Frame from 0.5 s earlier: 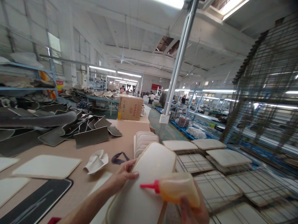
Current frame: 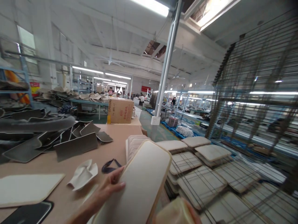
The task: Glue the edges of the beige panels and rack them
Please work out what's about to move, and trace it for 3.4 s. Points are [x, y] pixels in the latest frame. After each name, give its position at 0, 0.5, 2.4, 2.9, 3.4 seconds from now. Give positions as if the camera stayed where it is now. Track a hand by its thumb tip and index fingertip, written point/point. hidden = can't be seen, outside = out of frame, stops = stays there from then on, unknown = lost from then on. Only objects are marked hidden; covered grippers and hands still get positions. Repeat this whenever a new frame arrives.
glue squeeze bottle with red nozzle: [227, 209] outside outside hidden hidden
beige rounded panel: [137, 185] [160, 204] hidden outside outside
left hand: [126, 183]/[130, 166] [136, 201]/[145, 179] unknown

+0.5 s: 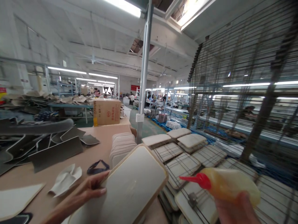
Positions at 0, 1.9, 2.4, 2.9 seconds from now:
glue squeeze bottle with red nozzle: [228, 185] [250, 211] hidden hidden
beige rounded panel: [128, 190] hidden [174, 202] [221, 214]
right hand: [240, 190]/[227, 181] [269, 223]/[261, 207] unknown

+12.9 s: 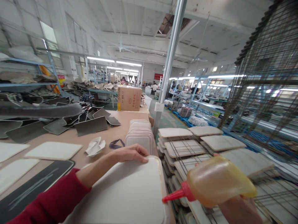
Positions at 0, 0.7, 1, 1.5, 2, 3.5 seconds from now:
glue squeeze bottle with red nozzle: hidden hidden [220, 181] [214, 168] [206, 165] [187, 189]
beige rounded panel: [126, 196] [122, 183] [126, 180] [134, 176] [134, 179] [122, 199]
left hand: [150, 163]/[150, 166] [142, 152]/[143, 154] [141, 147]/[141, 148] [141, 144]/[137, 145] [140, 145]/[137, 148] [128, 158]/[130, 161]

